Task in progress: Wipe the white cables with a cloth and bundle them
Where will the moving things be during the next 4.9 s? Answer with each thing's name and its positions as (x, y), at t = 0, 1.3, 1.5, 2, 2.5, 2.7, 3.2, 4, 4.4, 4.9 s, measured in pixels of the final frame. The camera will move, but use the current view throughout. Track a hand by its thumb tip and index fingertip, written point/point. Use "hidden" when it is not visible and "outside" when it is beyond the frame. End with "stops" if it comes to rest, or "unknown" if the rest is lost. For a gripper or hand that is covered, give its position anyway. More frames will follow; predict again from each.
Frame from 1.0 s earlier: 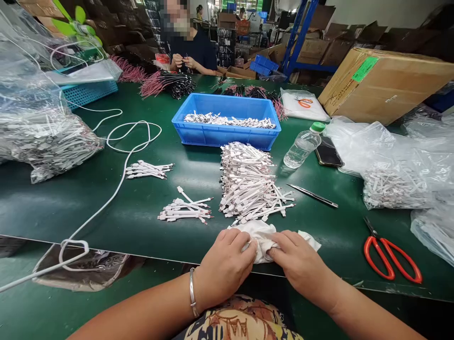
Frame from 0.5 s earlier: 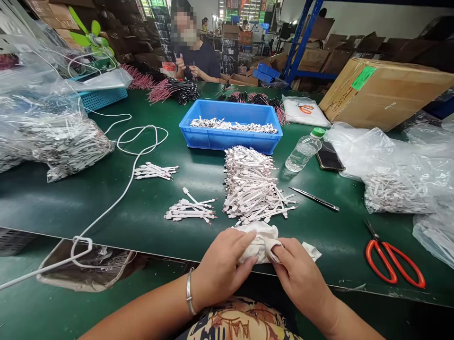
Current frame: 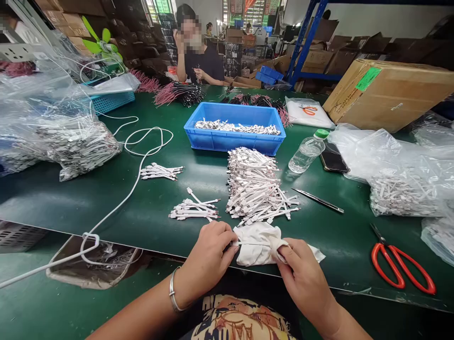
small white wiping cloth: (291, 250) (303, 238) (282, 247) (280, 244) (310, 229) (351, 196) (323, 132) (337, 143) (267, 249) (265, 253)
short white cable: (255, 244) (264, 245) (264, 245) (265, 245) (266, 245) (265, 236) (267, 239) (269, 248) hidden hidden
clear bottle with green cap: (307, 152) (307, 152) (307, 152) (307, 152) (307, 152) (307, 152) (305, 152) (314, 157) stops
left hand: (236, 245)/(239, 245) (246, 239)/(249, 239) (249, 246)/(252, 246) (248, 246)/(250, 247) (245, 247)/(248, 249) (246, 245)/(252, 245) (248, 245)/(254, 244) (251, 253)/(253, 256) stops
right hand: (279, 255)/(272, 249) (304, 245)/(293, 238) (273, 250)/(262, 248) (269, 252)/(264, 261) (308, 235)/(303, 228) (337, 193)/(342, 193) (314, 136)/(322, 133) (331, 141)/(335, 136) (276, 256)/(264, 260) (271, 262)/(263, 263)

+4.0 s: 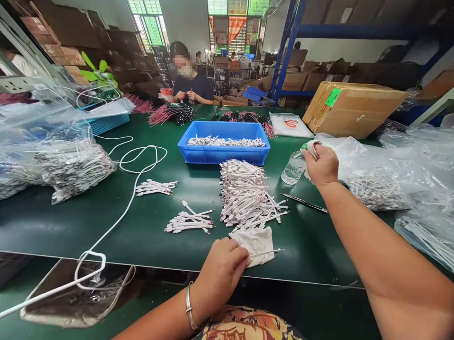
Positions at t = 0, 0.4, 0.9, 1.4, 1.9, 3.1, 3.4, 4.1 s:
small white wiping cloth: (311, 153) (260, 254) (260, 259) (259, 258) (261, 259) (307, 152) (309, 156) (315, 165)
right hand: (307, 151)/(310, 147) (268, 260)/(258, 265) (266, 268)/(258, 269) (264, 267)/(255, 268) (265, 268)/(260, 274) (296, 152)/(305, 151) unknown

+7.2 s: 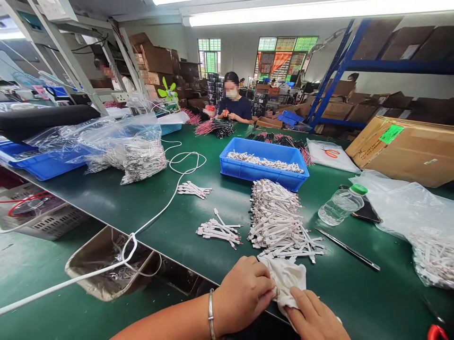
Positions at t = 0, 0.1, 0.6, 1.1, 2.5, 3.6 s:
small white wiping cloth: hidden (289, 302) (296, 302) (317, 299) (332, 284) hidden
short white cable: hidden hidden hidden (293, 293) (292, 300) (308, 328)
left hand: (275, 295)/(275, 294) (275, 296)/(275, 295) (275, 293)/(274, 295) (274, 292)/(279, 292) (270, 287)/(274, 293) (276, 295)/(283, 301)

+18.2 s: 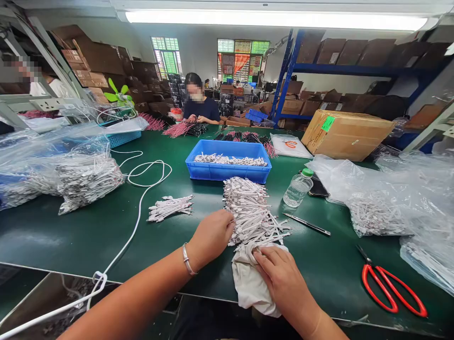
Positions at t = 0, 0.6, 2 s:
large white cloth: (257, 279) (263, 271) (256, 274)
left hand: (232, 223)/(232, 229) (250, 231)/(249, 228) (247, 221)/(247, 227)
right hand: (262, 263)/(252, 254) (251, 277)/(247, 260) (260, 247)/(257, 236)

